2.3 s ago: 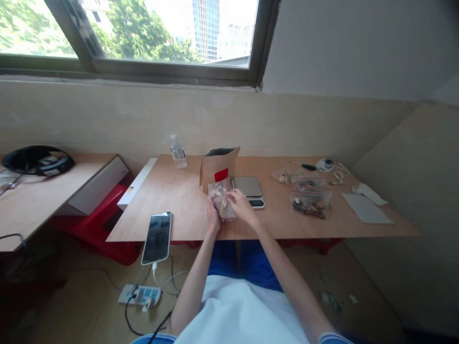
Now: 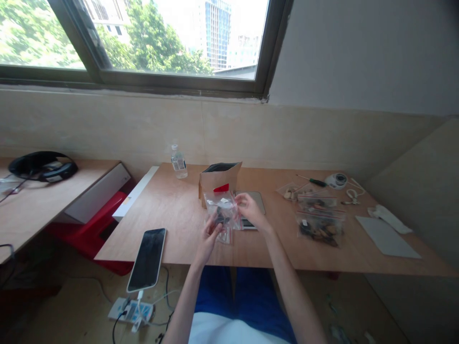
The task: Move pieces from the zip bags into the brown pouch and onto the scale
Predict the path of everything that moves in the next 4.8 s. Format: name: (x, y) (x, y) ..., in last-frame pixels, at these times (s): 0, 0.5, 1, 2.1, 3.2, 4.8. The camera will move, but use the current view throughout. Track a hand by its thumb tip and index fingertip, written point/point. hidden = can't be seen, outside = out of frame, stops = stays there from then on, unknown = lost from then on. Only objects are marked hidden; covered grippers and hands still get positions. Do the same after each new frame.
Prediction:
left hand: (221, 224)/(217, 209) (216, 221)/(217, 213) (217, 221)/(218, 216) (212, 225)/(211, 223) (215, 229)/(214, 227) (240, 240)/(246, 239)
right hand: (232, 204)/(236, 200) (220, 219)/(223, 205) (220, 219)/(222, 203) (238, 208)/(242, 194) (227, 203)/(228, 204) (327, 221)/(324, 223)

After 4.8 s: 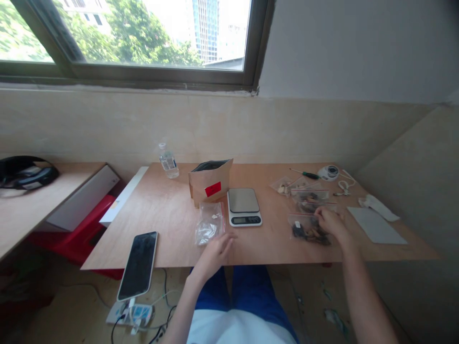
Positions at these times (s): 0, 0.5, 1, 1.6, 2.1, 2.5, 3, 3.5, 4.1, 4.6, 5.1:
clear zip bag: (309, 229) (238, 223) (209, 219) (210, 221) (209, 220) (209, 221) (229, 213) (212, 212) (212, 220) stops
small tan herb piece: hidden hidden hidden hidden hidden hidden hidden hidden hidden (211, 221) (215, 196)
left hand: (233, 241)/(239, 239) (245, 228)/(256, 225) (215, 227)/(222, 224) (221, 226)/(228, 230) (218, 226)/(224, 240) (220, 229)/(224, 242) (208, 230)/(222, 231) (203, 218)/(204, 210) (203, 220)/(211, 219) stops
right hand: (320, 215)/(317, 216) (254, 224)/(250, 227) (218, 227)/(217, 223) (222, 226)/(221, 233) (221, 230)/(218, 235) (221, 230)/(222, 238) (250, 204)/(250, 209) (223, 215)/(215, 211) (212, 224)/(204, 218) (212, 220)/(206, 220) (218, 195)/(217, 190)

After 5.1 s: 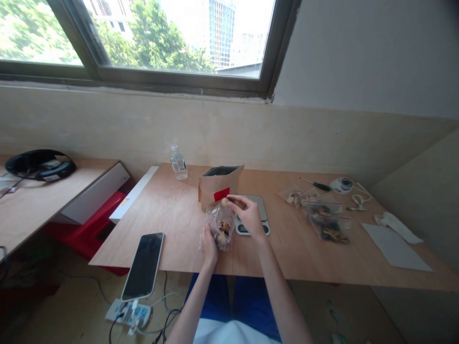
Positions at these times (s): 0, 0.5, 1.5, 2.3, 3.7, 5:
small tan herb piece: (225, 202) (215, 173) hidden hidden hidden hidden
thin brown herb slice: hidden hidden hidden hidden (228, 205) (223, 173)
left hand: (207, 225)/(215, 222) (208, 225)/(216, 224) (222, 228)/(219, 215) (223, 232)/(219, 217) (217, 230)/(214, 224) (214, 229)/(211, 221)
right hand: (229, 201)/(227, 195) (218, 172)/(211, 173) (230, 225)/(232, 215) (220, 225)/(220, 215) (227, 204)/(225, 200) (223, 175)/(216, 169)

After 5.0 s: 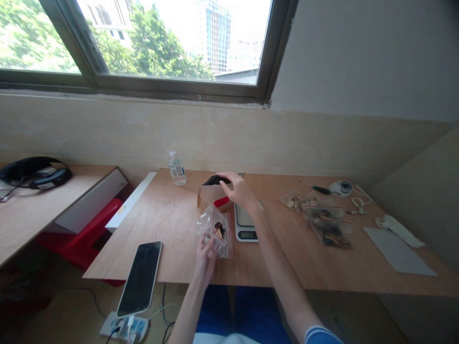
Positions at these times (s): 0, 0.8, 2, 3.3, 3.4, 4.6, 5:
clear zip bag: (213, 229) (214, 231) (217, 233) (215, 233) (215, 235) (225, 235) (214, 232)
tan and black herb pieces: (219, 230) (233, 234) hidden hidden hidden hidden hidden
left hand: (213, 237)/(210, 229) (219, 237)/(213, 228) (211, 237)/(211, 232) (205, 240)/(205, 235) (205, 239)/(206, 234) (218, 227)/(217, 233) (215, 227)/(199, 217)
right hand: (223, 181)/(215, 176) (227, 242)/(221, 230) (230, 216)/(224, 219) (225, 169)/(226, 169) (227, 175)/(226, 169) (230, 242)/(227, 238) (297, 225)/(303, 219)

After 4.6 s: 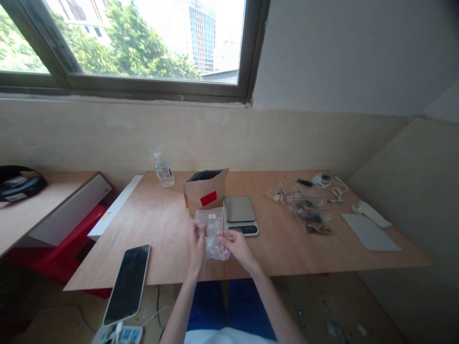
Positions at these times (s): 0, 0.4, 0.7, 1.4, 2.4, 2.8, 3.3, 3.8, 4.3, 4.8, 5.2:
clear zip bag: (212, 232) (203, 231) (205, 234) (212, 248) stops
clear zip bag: (315, 222) (315, 222) (313, 221) (248, 241) (216, 235) (218, 235) (232, 219) (205, 221) (209, 230) (207, 226) (203, 225)
tan and black herb slices: hidden hidden hidden hidden hidden hidden hidden hidden (213, 224) (214, 217) (223, 162)
left hand: (206, 225)/(205, 231) (203, 225)/(187, 217) (217, 233)/(216, 219) (234, 241)/(234, 236) (219, 238)/(221, 246) (224, 242)/(225, 251) (211, 233)/(217, 221) (198, 227)/(205, 227) (200, 228)/(207, 225) (196, 226)/(204, 219) (195, 227)/(203, 220)
right hand: (217, 238)/(215, 235) (282, 217)/(287, 211) (306, 223)/(308, 216) (248, 225)/(243, 229) (223, 239)/(220, 245) (233, 228)/(231, 234) (247, 209)/(243, 213) (208, 225)/(201, 217) (208, 230)/(201, 222) (215, 223)/(214, 213) (220, 172)/(226, 163)

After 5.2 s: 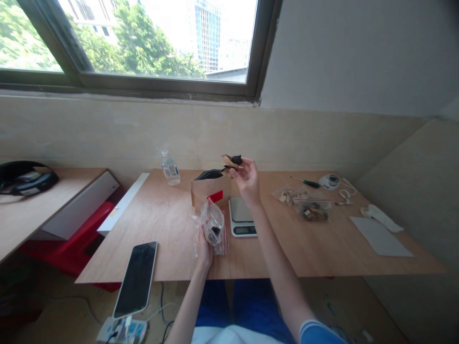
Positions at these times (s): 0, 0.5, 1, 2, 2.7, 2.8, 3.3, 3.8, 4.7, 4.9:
clear zip bag: (211, 224) (211, 225) (215, 219) (221, 218) (221, 223) stops
tan and black herb slices: (232, 161) (213, 178) hidden hidden hidden hidden hidden hidden hidden hidden
black dried herb piece: (215, 231) (215, 234) (221, 229) (225, 227) (226, 223) (225, 223) (223, 228) (215, 167) hidden hidden
left hand: (202, 225)/(209, 218) (203, 225)/(211, 219) (213, 232)/(210, 214) (213, 233)/(211, 221) (215, 234)/(215, 225) (214, 234)/(215, 226) (206, 230)/(209, 223) (205, 233)/(205, 226) (210, 232)/(207, 223) (213, 234)/(211, 226)
right hand: (230, 171)/(235, 162) (212, 183)/(208, 177) (229, 205)/(222, 208) (228, 230)/(226, 222) (219, 226)/(218, 214) (219, 228)/(219, 214) (223, 229)/(225, 224) (214, 168)/(214, 165) (227, 220)/(223, 217) (216, 230)/(215, 220)

